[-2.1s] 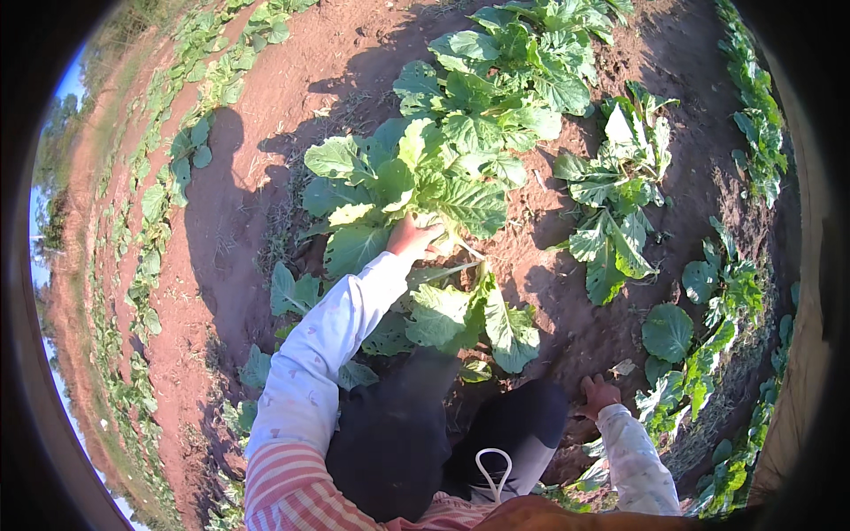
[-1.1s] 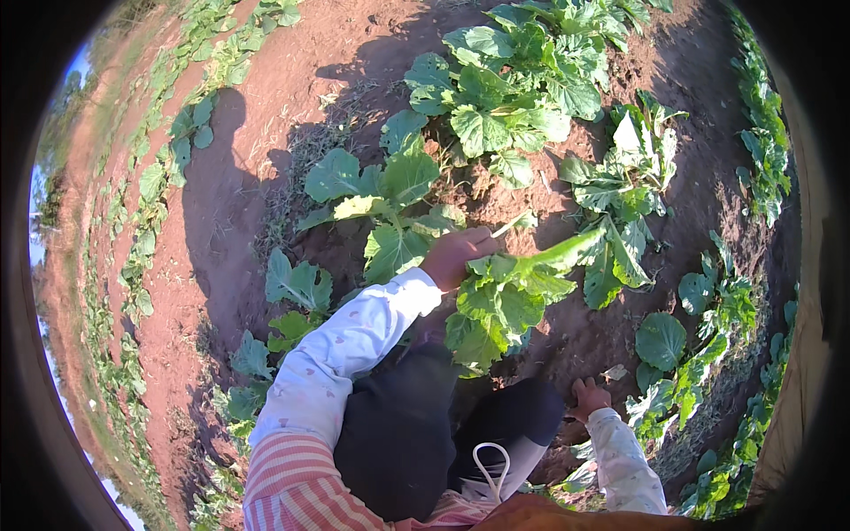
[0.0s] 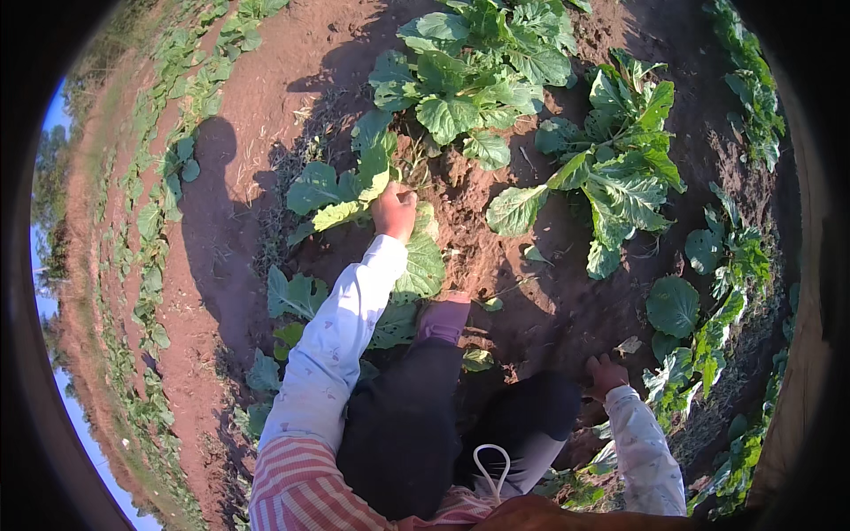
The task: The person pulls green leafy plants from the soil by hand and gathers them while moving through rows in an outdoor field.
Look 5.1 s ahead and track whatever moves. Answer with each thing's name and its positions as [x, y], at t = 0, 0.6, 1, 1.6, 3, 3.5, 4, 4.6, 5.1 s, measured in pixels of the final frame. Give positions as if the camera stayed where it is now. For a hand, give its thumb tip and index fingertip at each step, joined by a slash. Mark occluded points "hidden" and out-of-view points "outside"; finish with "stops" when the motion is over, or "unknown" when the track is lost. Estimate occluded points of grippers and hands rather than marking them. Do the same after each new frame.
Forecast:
small plant with yellowish-green leaves: [381, 179] [393, 169] [399, 170] [407, 167] [522, 213] stops
green plant with crinkled leaves: [454, 100] [454, 100] [454, 100] [454, 100] [454, 100] [455, 95] [465, 103] [620, 200] [620, 200]
left hand: [415, 196]/[408, 194] [410, 188]/[403, 183] [408, 180]/[406, 176] [425, 180]/[422, 179] [429, 154]/[422, 142] [450, 123]/[439, 111] [448, 126]/[441, 125] [432, 121]/[424, 111] [436, 107]/[426, 104]

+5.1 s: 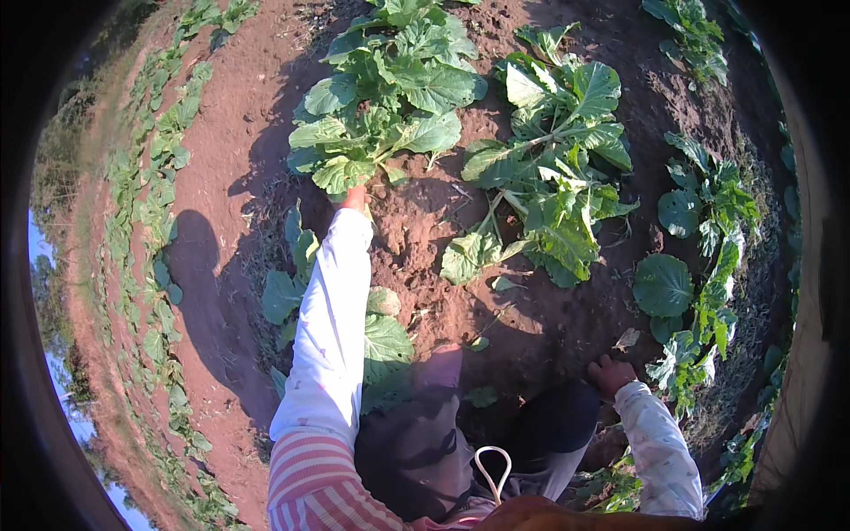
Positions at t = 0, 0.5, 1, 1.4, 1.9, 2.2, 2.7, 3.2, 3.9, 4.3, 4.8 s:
green plant with broad round leaves: [359, 159] [375, 180] [381, 185] [508, 149] [508, 149] [508, 149] [508, 149] hidden hidden hidden hidden
green leafy rosette plant: [388, 96] [388, 96] [388, 96] [388, 96] [388, 82] [381, 75] [579, 142] stops
left hand: [363, 170]/[354, 168] [389, 202]/[380, 189] [382, 204]/[374, 190] [444, 139]/[444, 125] [391, 100]/[367, 95] [381, 100]/[366, 98] [524, 156]/[517, 124] [440, 192]/[447, 169] [428, 193]/[426, 165] [423, 186]/[421, 155] [421, 190]/[423, 166]
right hand: [597, 390]/[595, 371] [599, 389]/[594, 372] [596, 390]/[594, 371] [595, 388]/[593, 372] [599, 392]/[592, 376] [598, 391]/[593, 377] [595, 394]/[590, 379] [584, 383]/[587, 368] [674, 282]/[671, 281] [683, 261]/[674, 267] [654, 248]/[655, 254]

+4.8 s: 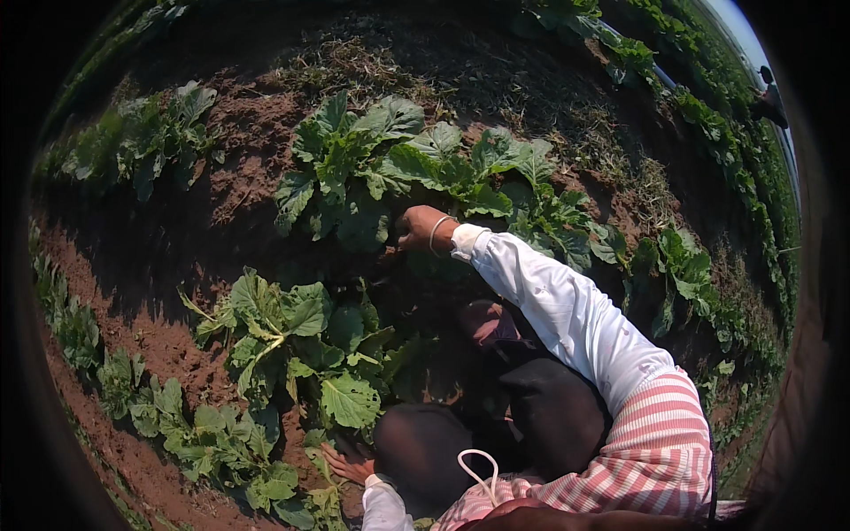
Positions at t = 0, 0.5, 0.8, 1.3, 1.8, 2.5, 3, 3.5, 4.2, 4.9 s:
green plant with a round holey leaf: [356, 179] [361, 174] [365, 171] [402, 185] [330, 301] stops
left hand: [355, 442]/[334, 438] [359, 442]/[339, 436] [360, 443]/[340, 437] [360, 441]/[340, 435] [360, 441]/[340, 436] [358, 443]/[337, 440] [362, 441]/[338, 441] [359, 443]/[332, 444] [348, 441]/[317, 444] [351, 444]/[322, 448]
right hand: [401, 245]/[407, 237] [354, 169]/[366, 147] [361, 163]/[365, 155] [389, 196]/[390, 192] [374, 160]/[378, 134] [358, 177]/[354, 168] [369, 197]/[370, 192] [371, 105]/[379, 93] [500, 305]/[503, 298] [519, 314]/[521, 307]

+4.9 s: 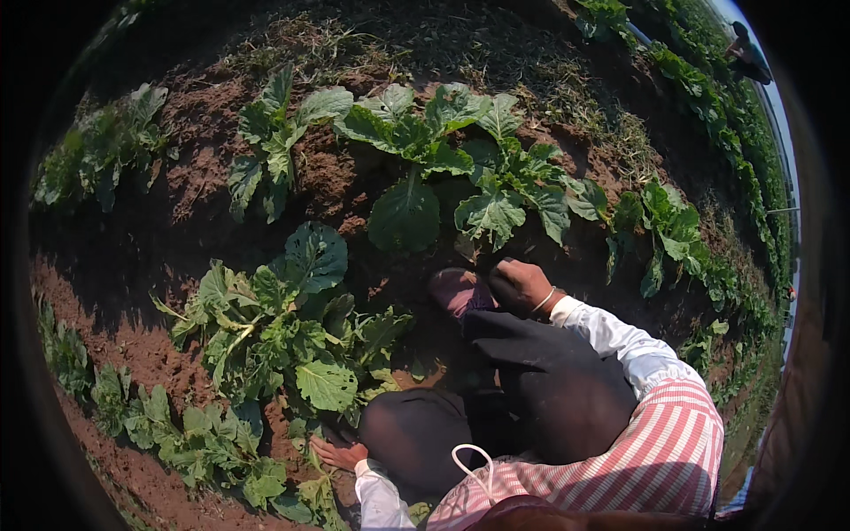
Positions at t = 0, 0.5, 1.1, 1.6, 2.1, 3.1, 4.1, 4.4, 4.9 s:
bright green plant with upright leaves: [668, 226] [668, 226] [668, 226] [668, 226] [663, 217] [617, 71] [231, 314] stops
left hand: [340, 430]/[311, 437] [334, 433]/[314, 431] [332, 411]/[307, 412] [334, 408]/[308, 404] [345, 405]/[314, 401] [371, 413]/[330, 414] [414, 388]/[407, 384] [519, 443]/[509, 451] outside/[668, 471]
right hand: [496, 281]/[498, 273] [472, 290]/[473, 280] [569, 271]/[569, 263] [611, 256]/[616, 253] [637, 221]/[643, 228] [619, 111]/[618, 95] [637, 395]/[624, 379] [619, 380]/[618, 363] unknown

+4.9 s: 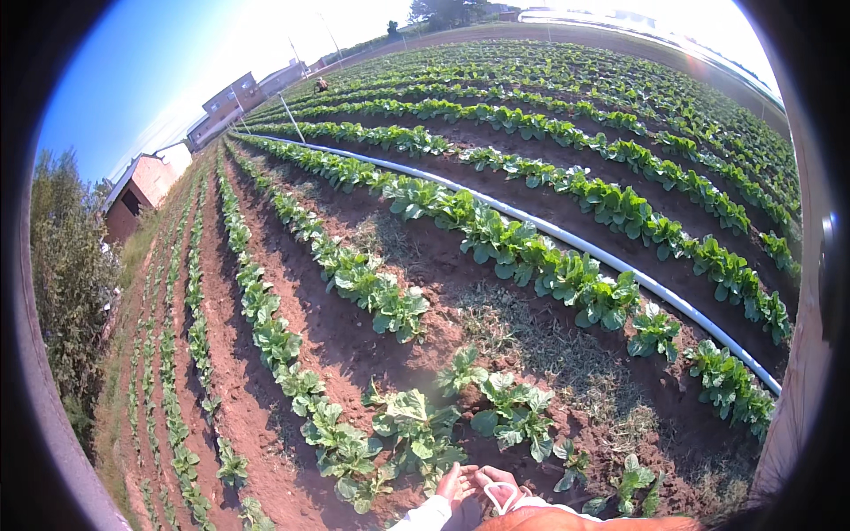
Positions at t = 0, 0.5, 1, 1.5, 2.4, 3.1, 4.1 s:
left hand: [455, 464]/[475, 469] [446, 473]/[448, 470] [488, 474]/[490, 470] [512, 488]/[514, 485] [481, 457]/[482, 450] unknown
right hand: [478, 478]/[475, 480] [557, 528]/[563, 528] outside outside outside outside outside

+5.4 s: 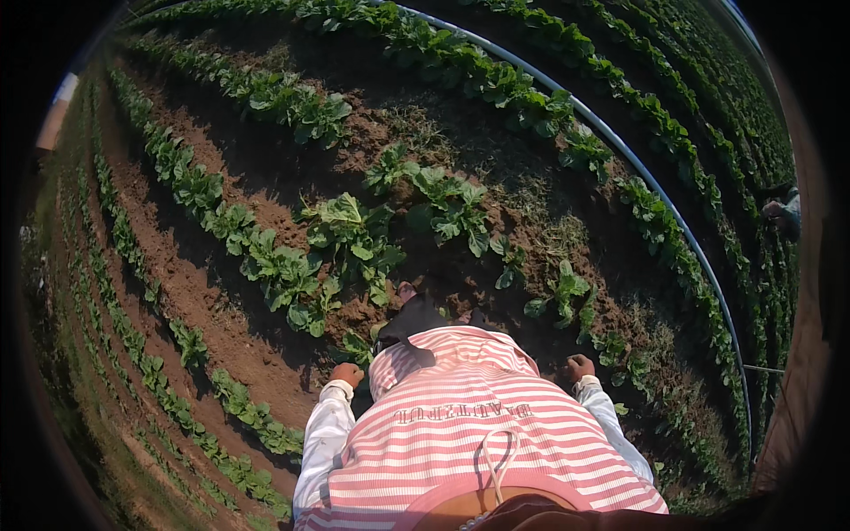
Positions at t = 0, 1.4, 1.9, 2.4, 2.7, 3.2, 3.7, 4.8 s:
left hand: [361, 373]/[357, 374] [369, 352]/[367, 361] [302, 291]/[308, 303] [305, 261]/[315, 270] [308, 223]/[320, 231] [298, 207]/[308, 208] [319, 266]/[321, 272] [305, 301]/[307, 305]
right hand: [566, 360]/[565, 359] [489, 166]/[491, 169] [397, 144]/[403, 146] [256, 111]/[258, 116] [222, 141]/[224, 144] [219, 156]/[221, 158] [234, 213]/[235, 216] [240, 224]/[239, 227]

